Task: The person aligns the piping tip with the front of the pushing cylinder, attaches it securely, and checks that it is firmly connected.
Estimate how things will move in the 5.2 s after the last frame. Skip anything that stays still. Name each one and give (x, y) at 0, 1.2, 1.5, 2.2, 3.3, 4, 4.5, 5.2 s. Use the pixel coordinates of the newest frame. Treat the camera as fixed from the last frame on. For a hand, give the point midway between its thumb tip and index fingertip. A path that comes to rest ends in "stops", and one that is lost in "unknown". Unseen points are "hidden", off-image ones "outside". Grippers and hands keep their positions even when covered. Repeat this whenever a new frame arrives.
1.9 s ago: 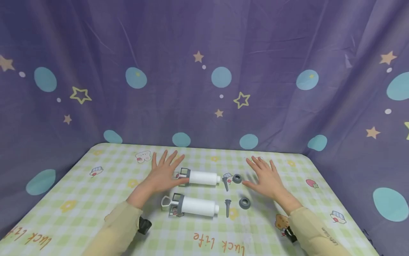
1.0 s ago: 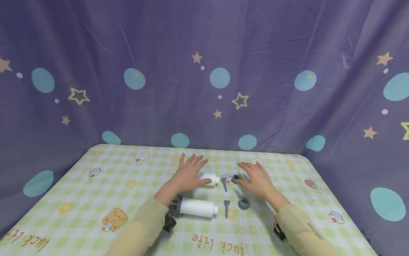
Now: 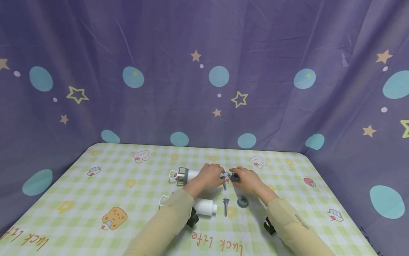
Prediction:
slender gray piping tip: (224, 184) (227, 182) (227, 177) (227, 166) (228, 169) (230, 173) stops
gray screw collar ring: (235, 178) (235, 177) (236, 175) (234, 169) (229, 169) (226, 172) (225, 173) (225, 175)
left hand: (221, 177) (221, 177) (221, 172) (218, 162) (221, 167) (205, 170) (204, 176) (203, 175)

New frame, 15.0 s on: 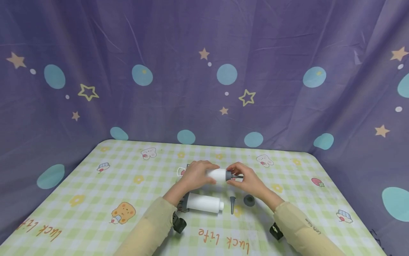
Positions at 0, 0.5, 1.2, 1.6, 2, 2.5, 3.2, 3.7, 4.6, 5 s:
left hand: (214, 175) (215, 175) (215, 175) (215, 174) (213, 173) (213, 173) (212, 175) (212, 174) (229, 187) (230, 198)
right hand: (222, 176) (223, 175) (223, 177) (222, 175) (221, 173) (220, 174) (219, 177) (219, 176) (237, 179) (237, 192)

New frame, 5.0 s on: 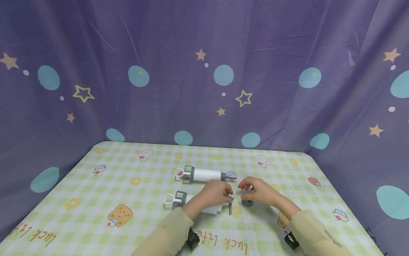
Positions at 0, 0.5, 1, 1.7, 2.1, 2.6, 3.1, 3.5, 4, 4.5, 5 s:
slender gray piping tip: (230, 207) (230, 207) (231, 207) (228, 195) (226, 188) (223, 176) (220, 172) (220, 170) (219, 171) (221, 173) (223, 174)
gray screw collar ring: (247, 201) (246, 200) (244, 200) (240, 192) (239, 189) (232, 181) (230, 174) (227, 172) stops
left hand: (228, 198) (228, 201) (227, 200) (223, 189) (219, 182) (213, 175) (210, 171) (210, 170) (210, 171) (212, 173) (214, 175)
right hand: (235, 192) (237, 200) (236, 201) (232, 192) (232, 188) (227, 180) (226, 174) stops

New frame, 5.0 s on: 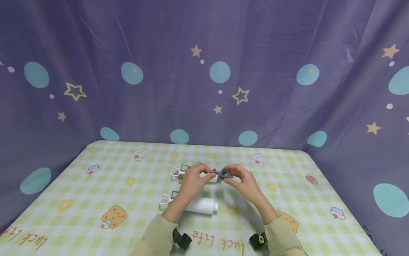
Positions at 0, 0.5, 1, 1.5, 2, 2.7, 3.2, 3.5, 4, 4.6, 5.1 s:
white piping cylinder with plunger: (192, 205) (192, 205) (192, 205) (192, 205) (192, 205) (192, 205) (192, 205) (192, 205) (192, 204) (193, 200) (195, 193)
slender gray piping tip: (219, 174) (220, 175) (222, 176) (223, 178) (222, 177) (224, 187) (227, 191) (228, 196) (227, 201) (227, 201) (227, 193)
gray screw collar ring: (223, 174) (223, 175) (223, 175) (223, 177) (223, 178) (221, 186) (223, 191) (224, 196) (224, 201) (222, 201) (224, 193)
left hand: (210, 175) (213, 176) (215, 178) (216, 179) (215, 181) (210, 189) (209, 195) (206, 202) (202, 206) (203, 201) (205, 194)
right hand: (219, 174) (219, 175) (218, 176) (217, 176) (218, 178) (217, 184) (218, 188) (218, 194) (218, 200) (217, 200) (217, 192)

